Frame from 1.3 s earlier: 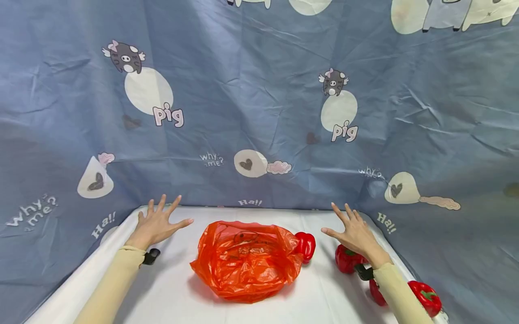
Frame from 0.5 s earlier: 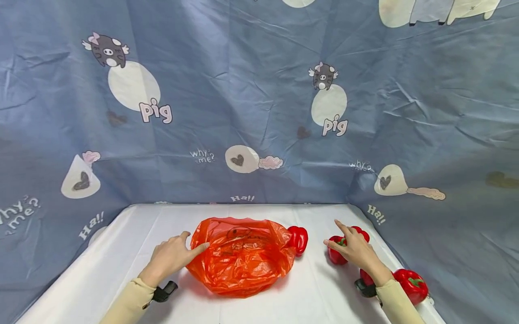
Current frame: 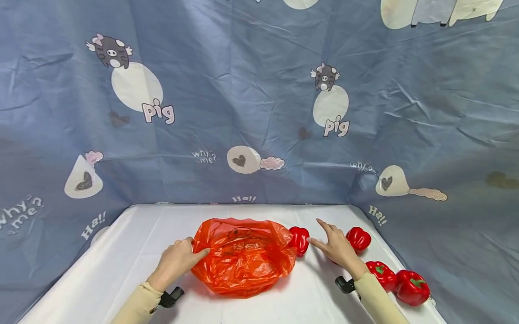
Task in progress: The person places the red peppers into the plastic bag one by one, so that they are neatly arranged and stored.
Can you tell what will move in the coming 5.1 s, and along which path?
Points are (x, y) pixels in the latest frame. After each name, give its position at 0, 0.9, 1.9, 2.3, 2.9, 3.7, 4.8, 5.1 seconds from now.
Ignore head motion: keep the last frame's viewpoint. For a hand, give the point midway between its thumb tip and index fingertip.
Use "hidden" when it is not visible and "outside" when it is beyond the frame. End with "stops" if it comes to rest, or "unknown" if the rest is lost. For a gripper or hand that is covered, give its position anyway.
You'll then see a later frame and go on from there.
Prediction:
red bell pepper: (299, 240) (299, 240) (306, 237) (308, 229) (299, 219) (239, 222) (223, 241) (224, 242)
right hand: (308, 230) (298, 240) (301, 234) (303, 226) (294, 218) (234, 221) (218, 239) (219, 241)

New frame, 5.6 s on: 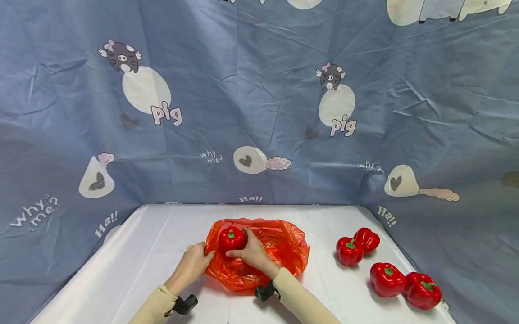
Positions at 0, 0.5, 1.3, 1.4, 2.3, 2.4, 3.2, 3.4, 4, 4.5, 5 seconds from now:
red bell pepper: (349, 252) (349, 252) (349, 252) (349, 252) (349, 252) (349, 252) (349, 252) (348, 251) (348, 252) (345, 250) (342, 240)
right hand: (230, 238) (237, 237) (274, 230) (276, 231) (333, 229) (339, 230) (348, 240) (347, 243) (344, 251) (342, 250) (339, 239)

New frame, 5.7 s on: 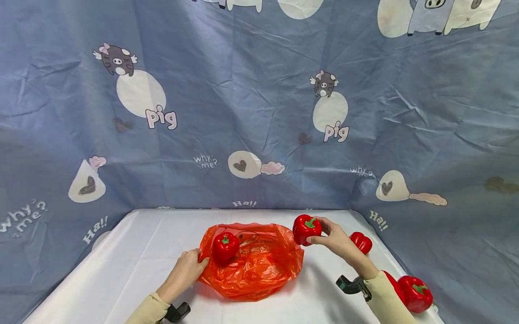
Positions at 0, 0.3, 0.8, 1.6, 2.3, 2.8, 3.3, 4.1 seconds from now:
red bell pepper: (307, 229) (283, 231) (258, 238) (250, 242) stops
right hand: (303, 228) (279, 229) (253, 237) (245, 241) (248, 237) (255, 232) (277, 239) (347, 248)

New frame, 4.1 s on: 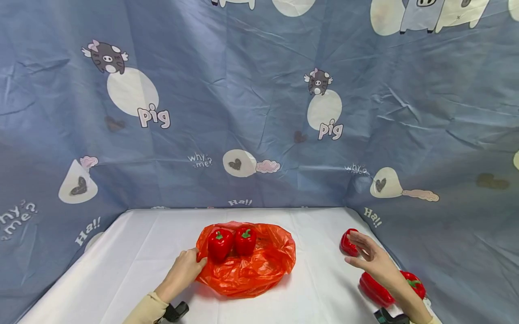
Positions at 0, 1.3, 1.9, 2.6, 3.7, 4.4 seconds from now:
red bell pepper: (376, 289) (376, 285) (372, 284) (342, 251) (272, 231) (267, 238)
right hand: (341, 245) (373, 282) (368, 282) (341, 248) (271, 230) (264, 237)

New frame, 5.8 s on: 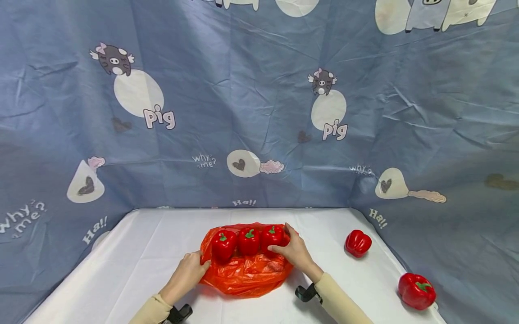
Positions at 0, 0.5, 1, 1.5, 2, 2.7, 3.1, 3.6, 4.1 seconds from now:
red bell pepper: (358, 243) (358, 243) (358, 243) (358, 243) (358, 243) (357, 244) (357, 244) (357, 244) (356, 232)
right hand: (272, 234) (273, 231) (271, 241) (294, 239) (341, 234) (360, 240) (354, 243) (353, 243) (353, 234)

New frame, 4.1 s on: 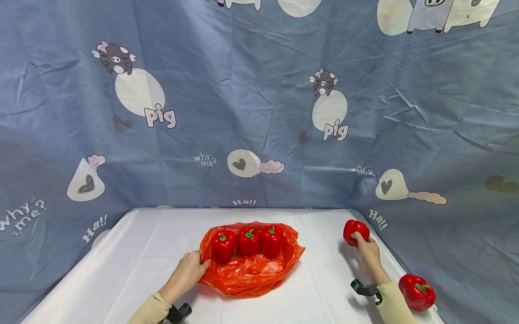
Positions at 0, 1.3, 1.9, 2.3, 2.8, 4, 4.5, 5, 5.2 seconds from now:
red bell pepper: (356, 233) (340, 229) (307, 224) (275, 236) (242, 252) (232, 268) stops
right hand: (353, 235) (334, 227) (301, 224) (269, 236) (237, 251) (237, 263) (266, 252) (291, 252) (301, 251)

